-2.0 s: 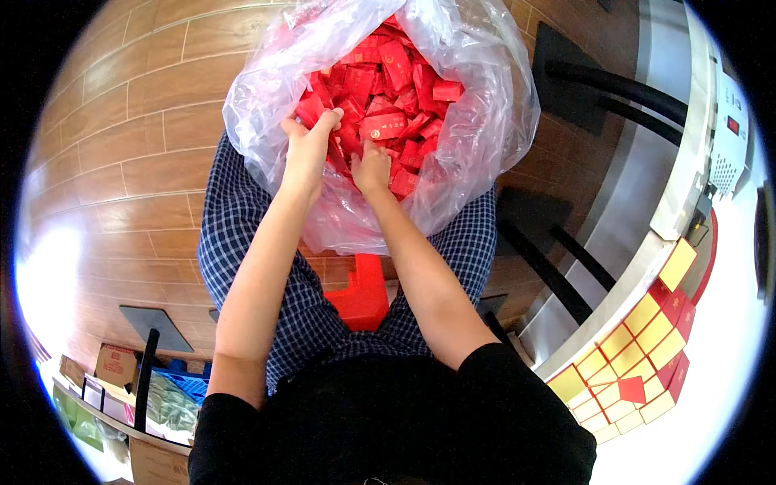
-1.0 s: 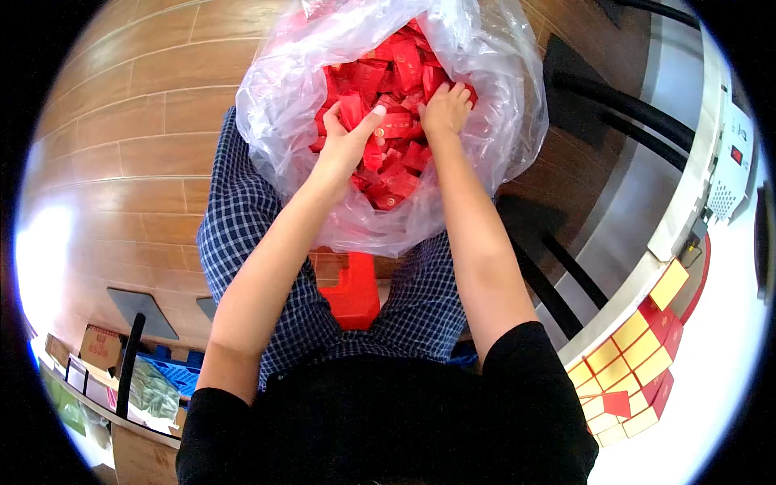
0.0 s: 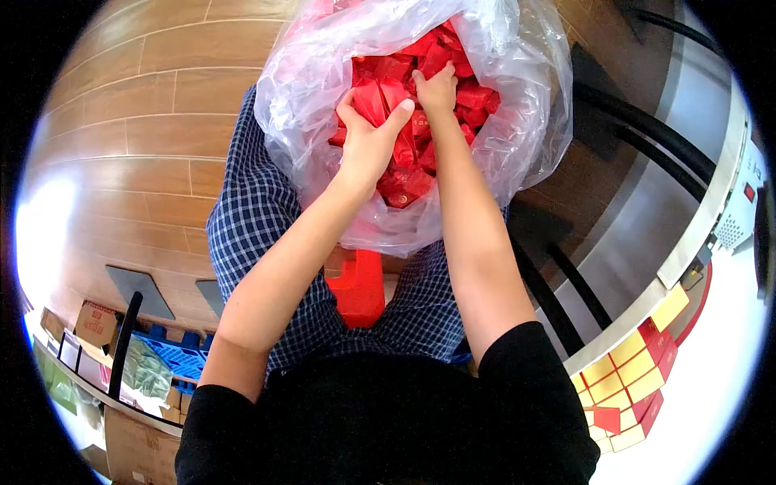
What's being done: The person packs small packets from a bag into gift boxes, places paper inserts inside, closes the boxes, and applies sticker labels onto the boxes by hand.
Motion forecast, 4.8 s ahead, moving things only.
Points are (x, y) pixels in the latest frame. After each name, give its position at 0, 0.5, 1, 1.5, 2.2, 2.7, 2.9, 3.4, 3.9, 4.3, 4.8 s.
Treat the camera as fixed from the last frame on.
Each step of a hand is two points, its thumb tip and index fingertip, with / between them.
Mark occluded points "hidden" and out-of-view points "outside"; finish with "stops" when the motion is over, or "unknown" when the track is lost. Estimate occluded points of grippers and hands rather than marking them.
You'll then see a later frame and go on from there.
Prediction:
bunch of red packets: (383, 112) (444, 149) (478, 374) (521, 477) (540, 459) (534, 446) (534, 443) (534, 438) (536, 430) (537, 416) (518, 482)
left hand: (408, 104)/(353, 96) (470, 136)/(420, 104) (503, 324)/(475, 241) (533, 443)/(561, 410) (556, 443)/(575, 424) (555, 423)/(563, 408) (554, 420)/(563, 409) (555, 414)/(570, 411) (536, 432)/(561, 416) (532, 441)/(561, 425) (439, 295)/(454, 282)
right hand: (417, 71)/(450, 60) (461, 158)/(458, 138) (440, 363)/(469, 358) (499, 458)/(510, 459) (553, 443)/(566, 431) (551, 427)/(551, 415) (552, 422)/(552, 411) (550, 413)/(548, 406) (550, 415)/(549, 402) (550, 413)/(553, 403) (520, 403)/(536, 395)

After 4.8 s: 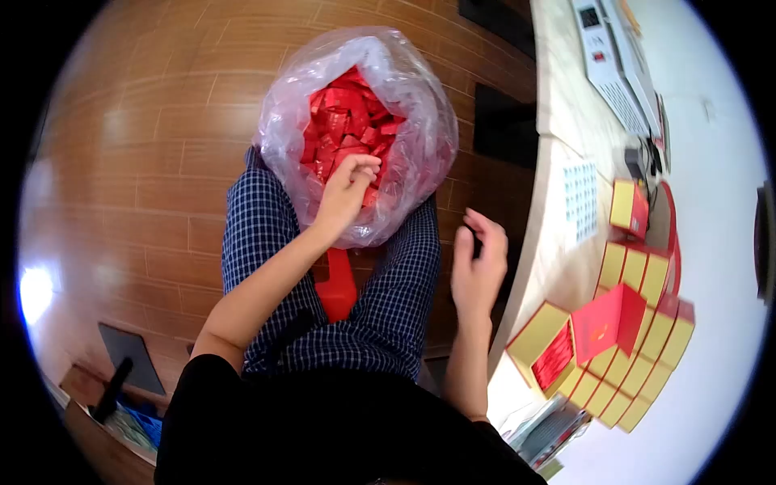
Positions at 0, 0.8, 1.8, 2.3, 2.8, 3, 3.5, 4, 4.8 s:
bunch of red packets: hidden hidden (355, 147) (386, 107) (354, 117) (382, 132) (358, 114) (331, 112) (355, 128)
left hand: (369, 172)/(377, 163) (319, 95)/(321, 95) (326, 100)/(329, 99) (347, 104)/(355, 125) (341, 95)/(363, 104) (335, 96)/(345, 98) (362, 98)/(350, 107) (336, 94)/(313, 104) (361, 111)/(350, 114)
right hand: (465, 231)/(472, 215) (426, 138)/(437, 137) (350, 158)/(364, 139) (381, 114)/(381, 112) (358, 123)/(359, 110) (396, 119)/(386, 118) (361, 115)/(368, 112) (355, 150)/(366, 146) (367, 118)/(362, 108)

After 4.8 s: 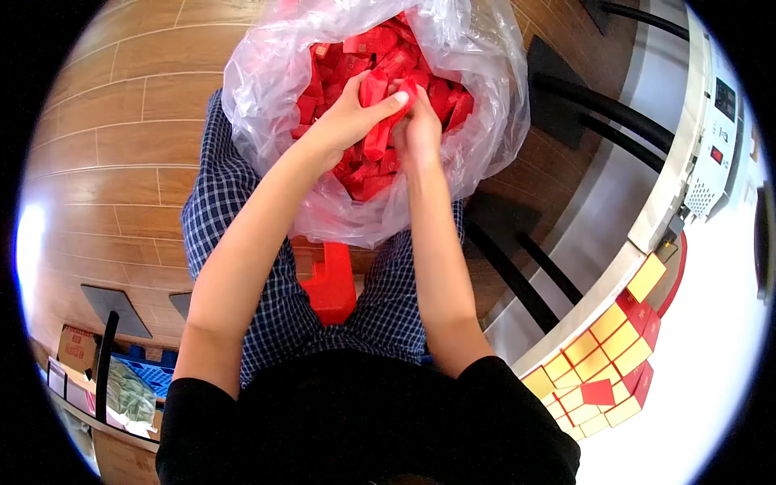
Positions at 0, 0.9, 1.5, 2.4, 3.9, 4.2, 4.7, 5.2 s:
bunch of red packets: (383, 112) (360, 94) (393, 117) (536, 431) (508, 380) (520, 386) stops
left hand: (402, 96)/(378, 80) (381, 78)/(347, 68) (421, 112)/(406, 95) (539, 458)/(567, 437) (539, 392)/(550, 391) (547, 407)/(557, 402) (406, 320)/(415, 314) (298, 109)/(317, 97)
right hand: (405, 97)/(400, 75) (394, 74)/(434, 72) (421, 160)/(429, 143) (546, 452)/(562, 442) (534, 393)/(540, 392) (534, 392)/(534, 389) (536, 433)/(541, 428) (399, 174)/(404, 153)

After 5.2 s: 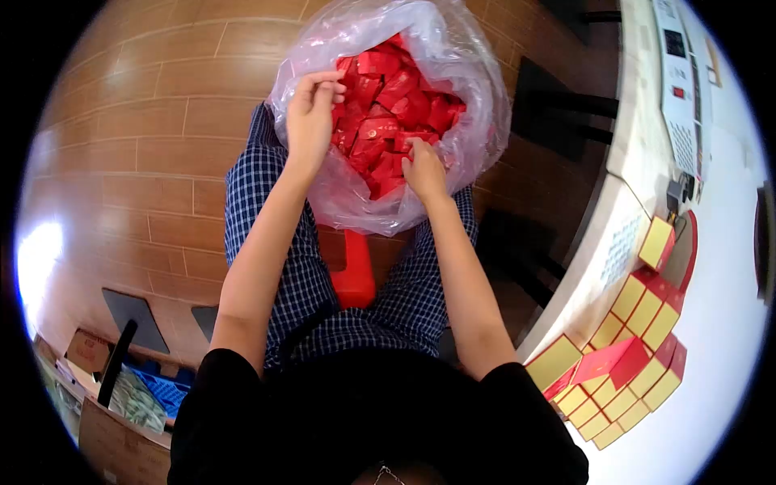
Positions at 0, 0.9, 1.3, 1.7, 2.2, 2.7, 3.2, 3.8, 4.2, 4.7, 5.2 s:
bunch of red packets: hidden hidden (397, 136) (380, 132) (360, 105) (415, 156) (475, 311) (559, 438) (568, 443) (566, 419) (569, 418)
left hand: (328, 83)/(340, 77) (344, 79)/(356, 75) (351, 83)/(361, 79) (396, 105)/(400, 108) (382, 91)/(373, 96) (425, 123)/(422, 125) (478, 321)/(498, 264) (569, 453)/(589, 405) (570, 426)/(586, 409) (551, 396)/(552, 393) (551, 399)/(552, 392)
right hand: (406, 157)/(409, 141) (400, 172)/(388, 165) (399, 142)/(404, 140) (405, 88)/(389, 103) (409, 160)/(410, 158) (436, 127)/(430, 127) (486, 315)/(505, 298) (541, 437)/(572, 424) (574, 438)/(587, 446) (570, 415)/(583, 420) (573, 412)/(586, 419)

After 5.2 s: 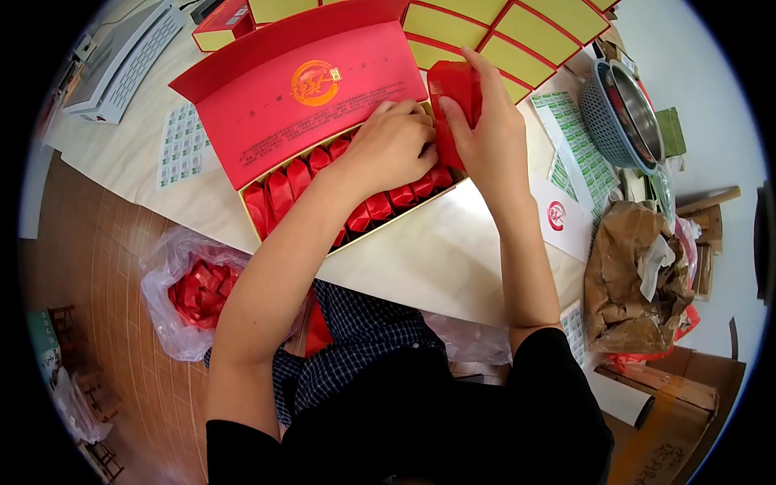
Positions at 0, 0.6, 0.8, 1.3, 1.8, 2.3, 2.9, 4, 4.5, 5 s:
bunch of red packets: (416, 172) (413, 172) (411, 172) (411, 174) (399, 187) stops
bunch of red packets: (453, 113) (447, 130) (448, 133) (452, 148) (430, 156) (442, 158) stops
left hand: (430, 152)/(427, 144) (433, 151)/(423, 146) (427, 138)/(420, 133) (419, 128)/(417, 118) (398, 101)/(400, 96) (409, 160)/(424, 129) (405, 164)/(429, 142) (409, 141)/(418, 134) (435, 166)/(434, 122) (426, 152)/(427, 134)
right hand: (448, 98)/(470, 52) (440, 92)/(448, 85) (447, 83)/(451, 89) (429, 88)/(435, 101) (412, 100)/(432, 68) (455, 135)/(445, 125) (448, 155)/(439, 141) (442, 159)/(433, 130) (531, 175)/(531, 161) (535, 177)/(539, 170)

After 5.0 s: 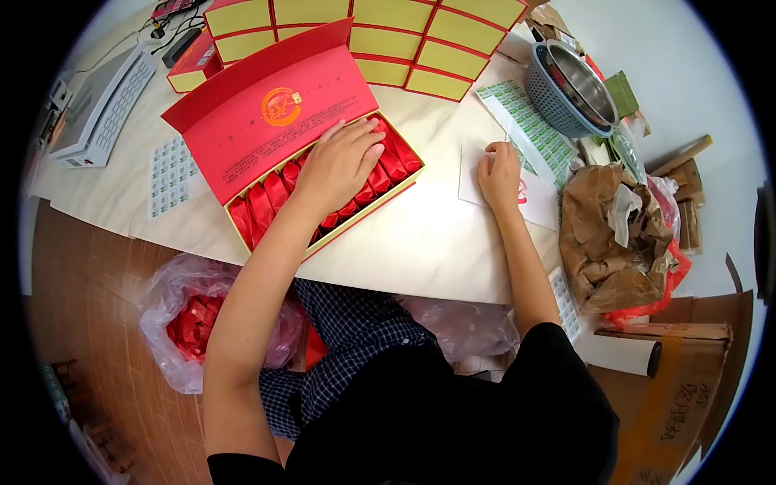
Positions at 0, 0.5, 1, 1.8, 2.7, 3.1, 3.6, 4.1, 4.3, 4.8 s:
red and gold gift box: (309, 160) (309, 160) (309, 160) (309, 160) (325, 194) (324, 191) (323, 188) (315, 192) stops
translucent paper insert with red logo: (519, 190) (486, 180) (292, 199) (320, 181) hidden hidden hidden hidden hidden hidden
sheet of sticker labels: (173, 176) (173, 176) (173, 176) (173, 176) (173, 176) (173, 176) (173, 176) (165, 183) (161, 194) (152, 210)
left hand: (378, 147)/(378, 134) (405, 192)/(393, 148) (214, 222)/(188, 197) (245, 228)/(202, 203) (246, 204)/(262, 185) (332, 248)/(296, 188) (253, 241)/(236, 192) (170, 244)/(157, 252) (166, 240)/(162, 246) (149, 235)/(153, 227)
right hand: (488, 159)/(490, 151) (475, 146)/(475, 139) (371, 148)/(374, 142) (377, 124)/(392, 122) (430, 54)/(390, 69) (388, 70)/(365, 86) (297, 136)/(299, 119) (204, 205)/(190, 183) (199, 220)/(184, 208) (171, 219)/(158, 207)

